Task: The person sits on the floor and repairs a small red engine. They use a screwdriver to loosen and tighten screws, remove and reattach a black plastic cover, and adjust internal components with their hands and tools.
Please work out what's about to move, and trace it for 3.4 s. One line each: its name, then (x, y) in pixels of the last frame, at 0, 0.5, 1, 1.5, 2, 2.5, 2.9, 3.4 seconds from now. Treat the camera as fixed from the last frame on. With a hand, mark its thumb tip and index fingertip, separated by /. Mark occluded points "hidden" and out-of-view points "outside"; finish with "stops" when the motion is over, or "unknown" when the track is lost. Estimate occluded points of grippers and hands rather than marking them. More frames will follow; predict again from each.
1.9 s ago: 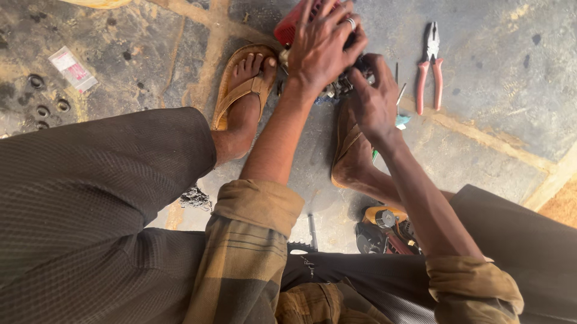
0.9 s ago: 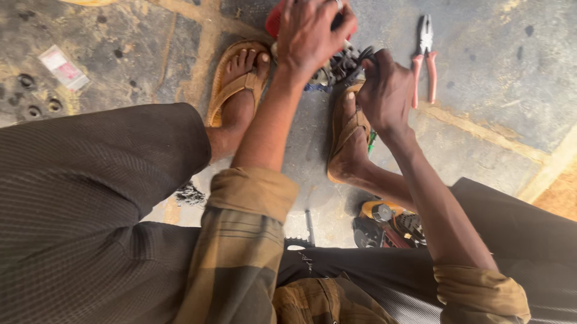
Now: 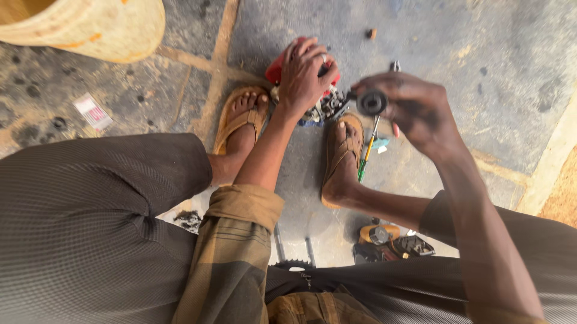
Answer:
black rubber spark plug cap: (371, 102) (432, 194) (402, 156) (384, 133) (359, 139) (364, 141) (355, 149) (309, 158)
left hand: (336, 63)/(330, 60) (383, 53)/(386, 43) (456, 210)/(464, 180) (377, 139)/(371, 113) (350, 147)/(345, 123) (353, 147)/(346, 126) (345, 151)/(340, 134) (307, 161)/(323, 150)
right hand: (381, 109)/(374, 93) (431, 181)/(422, 174) (408, 155)/(406, 130) (402, 168)/(386, 110) (372, 179)/(370, 123) (376, 179)/(374, 124) (362, 183)/(360, 130) (565, 115)/(559, 109)

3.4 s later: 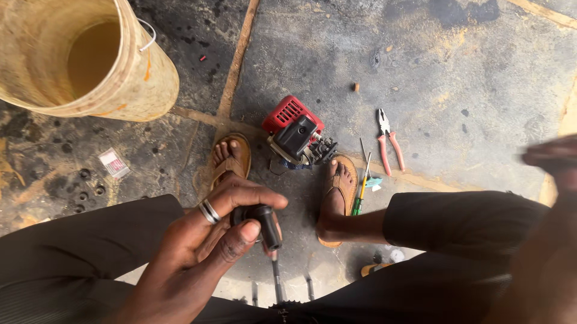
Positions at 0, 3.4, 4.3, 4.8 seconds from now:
black rubber spark plug cap: (260, 221) (248, 145) (271, 166) (271, 174)
teal T-handle screwdriver: (367, 164) hidden (320, 226) (315, 240)
left hand: (255, 225)/(277, 210) (220, 133)/(247, 107) (243, 157)/(278, 137) (247, 157)/(283, 148)

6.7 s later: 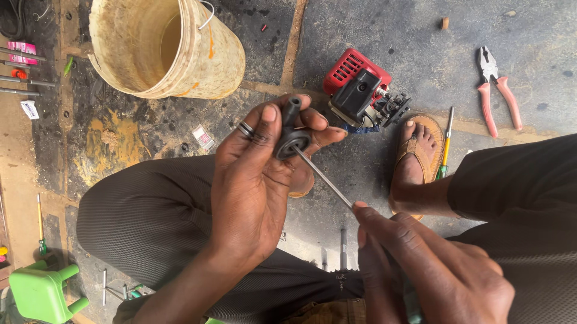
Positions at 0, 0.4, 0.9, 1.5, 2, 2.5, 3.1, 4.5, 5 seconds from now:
black rubber spark plug cap: (291, 133) (304, 143) (283, 134) (284, 145) (295, 151) (290, 151) (276, 161) (307, 214) (313, 217)
teal T-handle screwdriver: (349, 204) (350, 198) (337, 202) (345, 218) (340, 214) (326, 214) (312, 223) (335, 271) (338, 273)
left hand: (263, 111)/(306, 106) (278, 121)/(316, 114) (257, 110)/(298, 107) (261, 107)/(299, 120) (273, 116)/(304, 127) (263, 121)/(292, 138) (245, 147)/(280, 157) (289, 210)/(320, 222) (298, 212)/(325, 227)
right hand: (366, 243)/(363, 210) (367, 230)/(358, 204) (358, 235)/(348, 200) (365, 246)/(363, 217) (353, 242)/(350, 216) (339, 250)/(337, 214) (340, 270)/(327, 229) (338, 275)/(336, 260) (342, 275)/(339, 258)

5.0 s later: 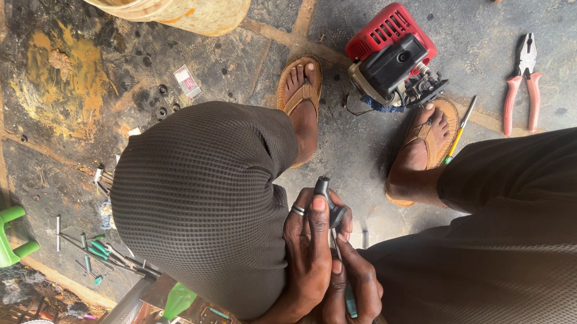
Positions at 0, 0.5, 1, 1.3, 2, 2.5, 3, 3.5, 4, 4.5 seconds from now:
black rubber spark plug cap: (330, 203) (341, 210) (352, 213) (360, 220) (357, 225) (340, 226) (335, 224) (340, 230) (344, 233) (339, 207)
teal T-handle screwdriver: (339, 257) (344, 259) (350, 260) (359, 266) (362, 258) (349, 249) (345, 254) (354, 252) (366, 262) hidden
small metal spring terminal: hidden hidden hidden (350, 182) (347, 189) (318, 182) (314, 168) (323, 166) (329, 166) (331, 161)
left hand: (317, 198)/(339, 214) (333, 206)/(348, 220) (349, 212)/(359, 223) (357, 218)/(365, 224) (339, 202)/(355, 198) (310, 184)/(322, 184) (306, 168)/(324, 174) (316, 164)/(327, 177) (319, 165)/(333, 175) (319, 162)/(329, 169)
right hand: (342, 259)/(341, 241) (347, 262)/(351, 243) (352, 263)/(356, 246) (355, 257)/(364, 245) (356, 248)/(367, 244) (351, 249)/(355, 242) (345, 250)/(345, 229) (364, 282)/(360, 241) (381, 298)/(380, 269) (365, 243)/(373, 226)

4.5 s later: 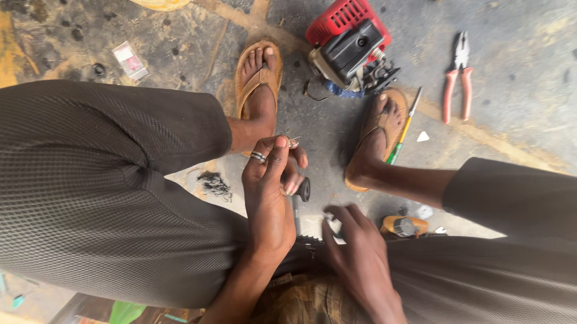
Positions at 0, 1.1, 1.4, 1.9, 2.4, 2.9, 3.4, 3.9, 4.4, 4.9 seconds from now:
black rubber spark plug cap: (302, 189) (301, 170) (312, 173) hidden hidden hidden hidden hidden hidden hidden
small metal spring terminal: (293, 142) (304, 136) (318, 135) (384, 166) (394, 161) (403, 156) (411, 151) (403, 148) (404, 145) hidden
black ignition wire with blue wrap: (343, 92) (343, 92) (343, 92) (343, 92) (343, 92) (343, 92) (343, 92) (350, 92) (352, 99) (355, 106)
left hand: (281, 142)/(291, 150) (305, 145)/(302, 133) (314, 149)/(315, 135) (382, 173)/(379, 160) (332, 154)/(337, 146) (320, 89)/(318, 71) (339, 102)/(345, 74) (343, 102)/(346, 82) (348, 100)/(349, 88) (349, 99)/(352, 89)
right hand: (327, 227)/(333, 211) (365, 271)/(343, 242) (399, 201)/(386, 174) (396, 179)/(389, 165) (374, 160)/(371, 157) (377, 145)/(377, 142) (420, 158)/(417, 152) (411, 154)/(408, 149) (416, 152)/(413, 145) (357, 257)/(357, 242)

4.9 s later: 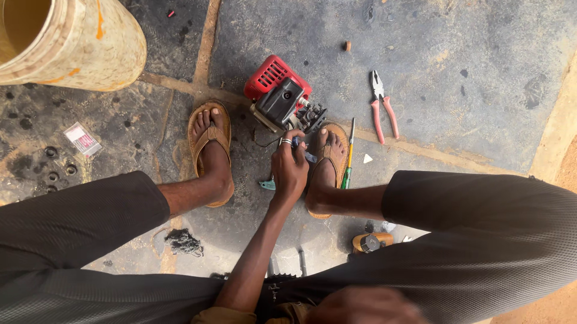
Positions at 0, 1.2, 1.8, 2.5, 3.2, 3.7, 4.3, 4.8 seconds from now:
small metal spring terminal: hidden (319, 148) (323, 150) (321, 151) (318, 150) (317, 134) (316, 115) (314, 109)
black ignition wire with blue wrap: (305, 153) (297, 128) (293, 126) (293, 126) (299, 132) (288, 115) (293, 96) (290, 92)
left hand: (302, 144)/(302, 134) (304, 144)/(301, 133) (305, 143)/(303, 135) (307, 142)/(304, 132) (309, 142)/(307, 134) (302, 144)/(306, 130) (301, 133)/(309, 110) (304, 120)/(309, 110)
right hand: (337, 310)/(334, 292) (330, 154)/(328, 145) (328, 154)/(329, 145) (329, 156)/(324, 145) (324, 161)/(318, 148) (312, 146)/(313, 138) (322, 118)/(318, 108) (324, 109)/(315, 102)

